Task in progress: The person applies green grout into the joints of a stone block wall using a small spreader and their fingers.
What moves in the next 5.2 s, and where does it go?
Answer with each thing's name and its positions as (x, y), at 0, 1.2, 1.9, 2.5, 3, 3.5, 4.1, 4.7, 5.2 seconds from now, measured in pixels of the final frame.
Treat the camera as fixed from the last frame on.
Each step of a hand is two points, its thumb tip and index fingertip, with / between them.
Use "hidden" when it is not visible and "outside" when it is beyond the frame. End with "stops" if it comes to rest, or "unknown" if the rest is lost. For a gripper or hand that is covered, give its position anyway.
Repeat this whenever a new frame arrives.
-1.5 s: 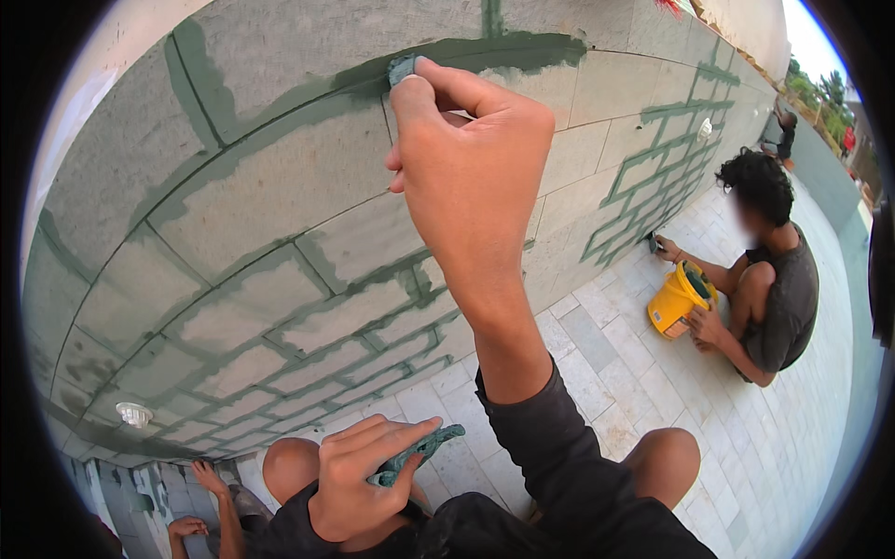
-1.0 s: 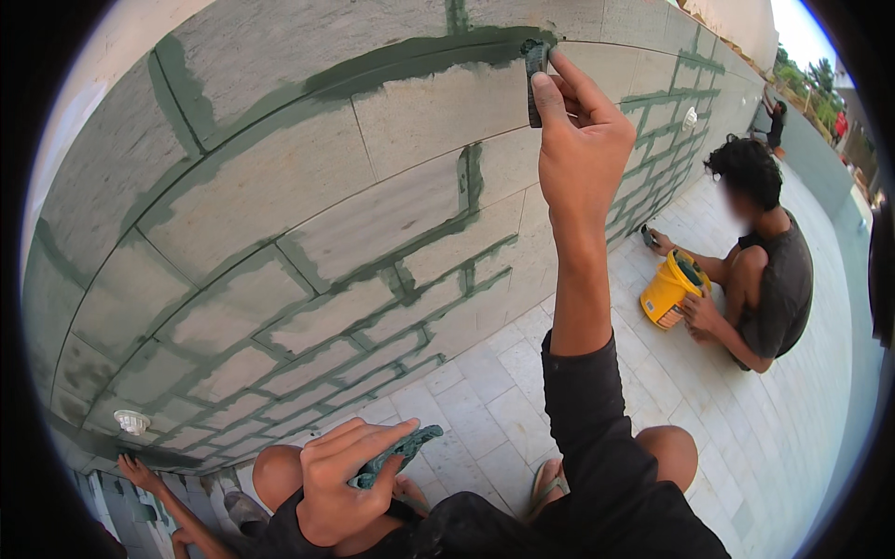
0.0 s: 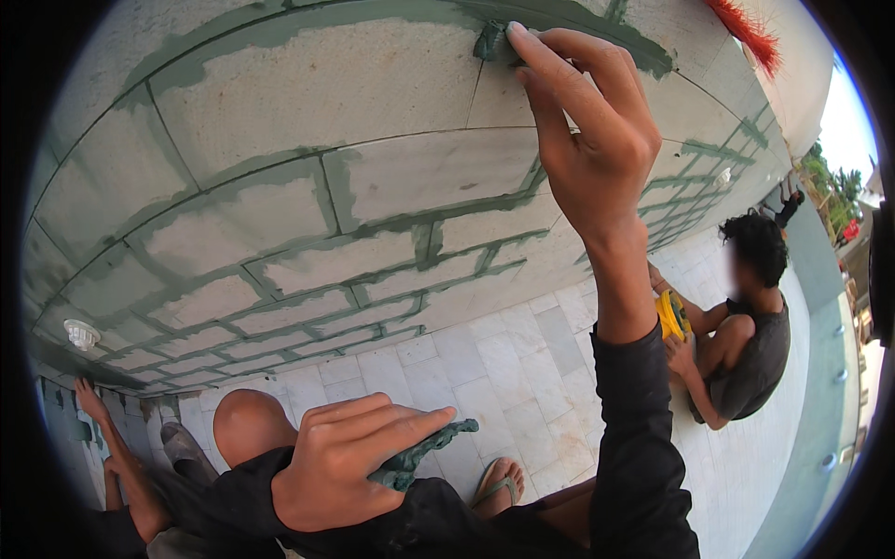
small grey rectangular grout spreader: (506, 50) (497, 157) (470, 148) (474, 161) (460, 175) (451, 182) (340, 179) (439, 195) (363, 204)
green grout-covered plastic palette: (420, 453) (426, 461) (410, 463) (397, 460) (396, 470) (377, 475) (348, 476) (343, 470) (306, 425)
left hand: (400, 451)/(445, 413) (401, 458)/(447, 416) (390, 466)/(432, 418) (382, 459)/(421, 413) (377, 467)/(416, 426) (359, 475)/(400, 429) (342, 479)/(371, 433) (342, 471)/(367, 428) (313, 418)/(319, 372)
right hand: (532, 69)/(515, 34) (493, 159)/(491, 120) (466, 170)/(469, 138) (457, 166)/(466, 125) (460, 183)/(476, 144) (448, 182)/(461, 150) (346, 169)/(364, 137) (437, 189)/(451, 159) (378, 207)/(383, 168)

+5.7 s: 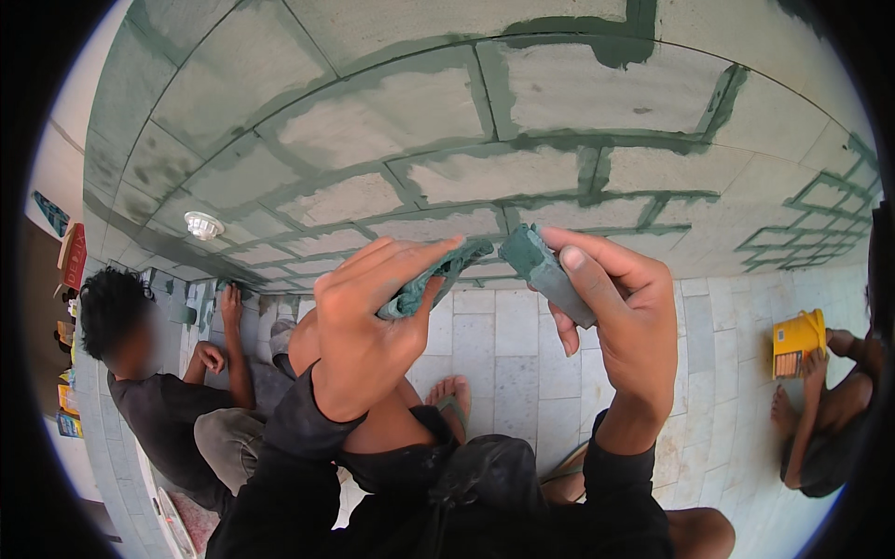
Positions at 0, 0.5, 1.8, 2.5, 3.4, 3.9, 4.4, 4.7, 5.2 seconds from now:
small grey rectangular grout spreader: (548, 275) (528, 282) (555, 257) (519, 85) (491, 77) (547, 79) (562, 90) (511, 74) (580, 78)
green grout-covered plastic palette: (434, 277) (459, 275) (450, 269) (415, 330) (383, 323) (352, 327) (360, 328) (359, 334) (364, 325)
left hand: (428, 284)/(453, 237) (427, 297)/(483, 226) (425, 285)/(469, 222) (406, 335)/(442, 268) (377, 340)/(400, 269) (366, 331)/(374, 269) (369, 328)/(384, 269) (370, 327)/(384, 275) (371, 319)/(386, 273)
right hand: (570, 254)/(539, 234) (547, 259)/(510, 257) (587, 235)/(536, 216) (507, 102)/(519, 51) (490, 70)/(522, 47) (537, 100)/(558, 55) (554, 99)/(578, 60) (511, 73)/(536, 43) (573, 89)/(580, 52)

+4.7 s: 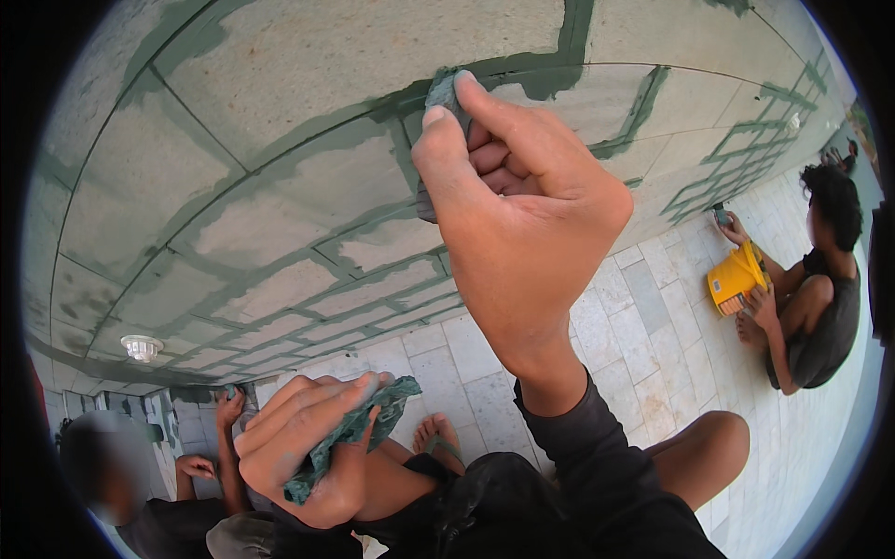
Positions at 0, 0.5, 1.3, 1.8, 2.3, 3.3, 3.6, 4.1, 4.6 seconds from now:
small grey rectangular grout spreader: (436, 126) (505, 111) (524, 140) (583, 80) (590, 113) (565, 218) (507, 318) (560, 301) (550, 314)
green grout-covered plastic palette: (354, 432) (354, 421) (354, 420) (378, 405) (382, 404) (389, 346) (409, 343) (451, 369) (464, 382)
left hand: (357, 417)/(358, 370) (355, 409)/(358, 367) (356, 411)/(358, 367) (378, 397)/(381, 353) (379, 393)/(383, 351) (382, 354)/(390, 310) (401, 350)/(414, 305) (463, 361)/(472, 312) (456, 375)/(464, 348)
right hand: (436, 125)/(458, 85) (497, 123)/(503, 84) (523, 138)/(539, 102) (571, 103)/(596, 72) (583, 119)/(596, 86) (575, 209)/(557, 175) (528, 301)/(503, 288) (577, 294)/(558, 282) (528, 310)/(526, 276)

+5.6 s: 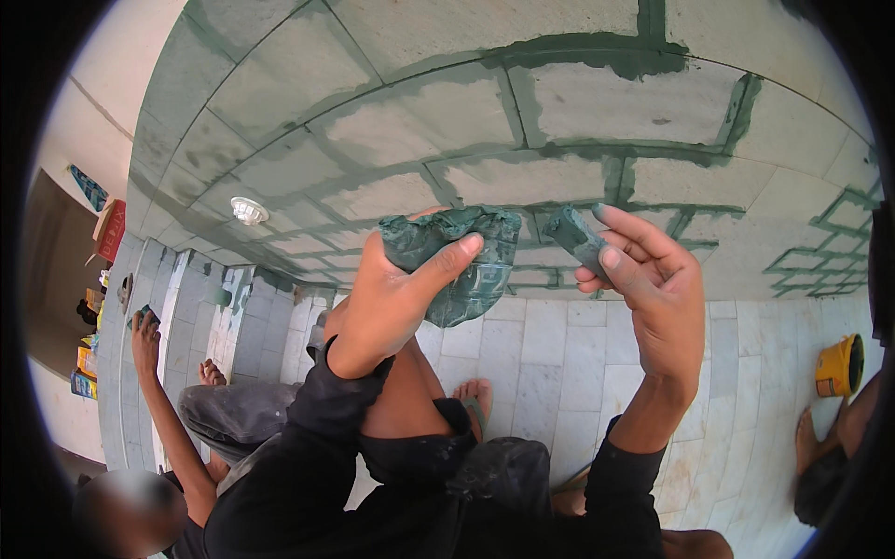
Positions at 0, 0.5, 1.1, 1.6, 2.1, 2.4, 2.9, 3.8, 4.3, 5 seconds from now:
small grey rectangular grout spreader: (582, 243) (572, 249) (618, 228) (623, 227) (608, 236) (587, 261) (568, 281) (597, 263) (746, 208) (843, 153)
green grout-covered plastic palette: (459, 260) (482, 266) (457, 253) (503, 272) (499, 286) (491, 277) (495, 284) (507, 298) (518, 327) (523, 312)
left hand: (476, 238)/(478, 234) (482, 253)/(483, 235) (466, 236)/(481, 236) (516, 293)/(527, 268) (498, 269)/(495, 263) (484, 264)/(476, 265) (491, 299)/(490, 275) (489, 316)/(498, 287) (491, 339)/(510, 314) (509, 310)/(518, 293)
right hand: (601, 250)/(597, 216) (601, 252)/(585, 229) (644, 229)/(626, 211) (648, 228)/(630, 211) (635, 234)/(615, 220) (616, 252)/(593, 242) (596, 267)/(573, 261) (631, 245)/(593, 231) (763, 229)/(739, 192) (833, 166)/(848, 154)

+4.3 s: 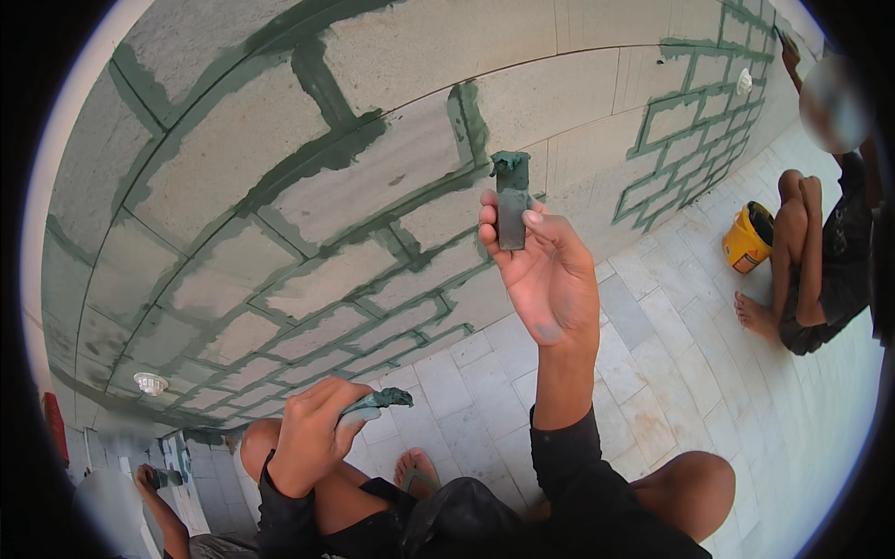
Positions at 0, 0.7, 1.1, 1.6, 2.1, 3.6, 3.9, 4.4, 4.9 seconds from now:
small grey rectangular grout spreader: (512, 204) (622, 76) (614, 67) (603, 65) (615, 51) (602, 50) (554, 71) (589, 66) (602, 54)
green grout-covered plastic palette: (378, 401) (382, 386) (385, 383) (380, 383) (380, 392) (372, 398) (372, 400) (371, 404) (370, 408)
left hand: (363, 419)/(363, 394) (370, 390)/(370, 373) (374, 384)/(372, 369) (370, 385)/(368, 369) (368, 399)/(369, 381) (360, 401)/(358, 388) (360, 405)/(360, 390) (359, 411)/(359, 393) (359, 417)/(359, 397)
right hand: (534, 213)/(503, 192) (615, 96)/(630, 72) (607, 82)/(624, 59) (598, 84)/(610, 64) (625, 58)/(625, 87) (617, 47)/(615, 73) (579, 73)/(569, 56) (583, 85)/(593, 66) (616, 50)/(611, 77)

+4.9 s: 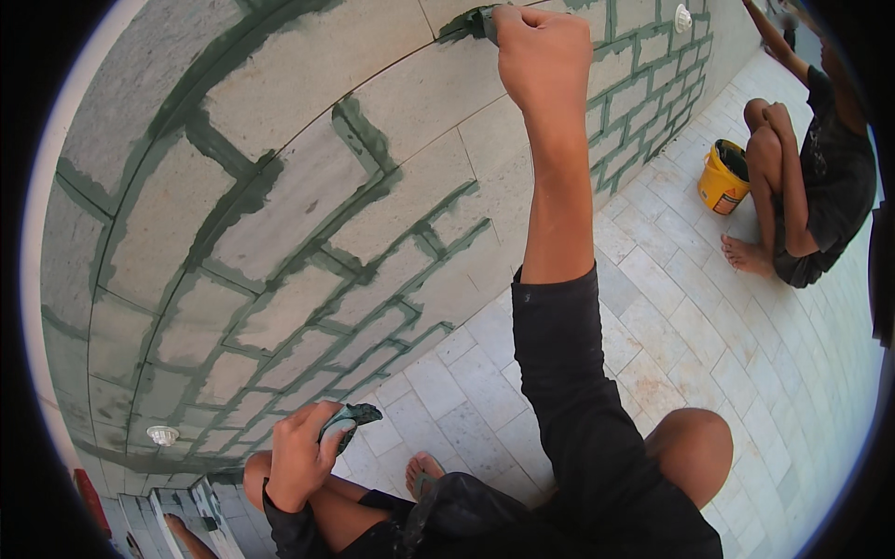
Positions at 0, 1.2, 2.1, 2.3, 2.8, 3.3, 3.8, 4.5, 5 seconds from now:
small grey rectangular grout spreader: (489, 24) (510, 28) (456, 48) (448, 100) (338, 347) (345, 368) (341, 366) (337, 366) (431, 170)
green grout-covered plastic palette: (350, 422) (357, 425) (348, 423) (332, 413) (310, 393) (307, 396) (308, 390) (309, 391) (311, 410)
left hand: (341, 432)/(337, 413) (351, 436)/(346, 418) (341, 428)/(336, 407) (322, 408)/(316, 392) (304, 399)/(292, 383) (306, 408)/(293, 389) (302, 405)/(292, 387) (304, 403)/(297, 388) (290, 398)/(289, 398)
right hand: (502, 15)/(507, 45) (515, 34)/(507, 28) (455, 64)/(459, 33) (457, 106)/(449, 81) (336, 324)/(328, 338) (338, 346)/(337, 360) (330, 347)/(330, 363) (328, 342)/(326, 358) (436, 168)/(430, 142)

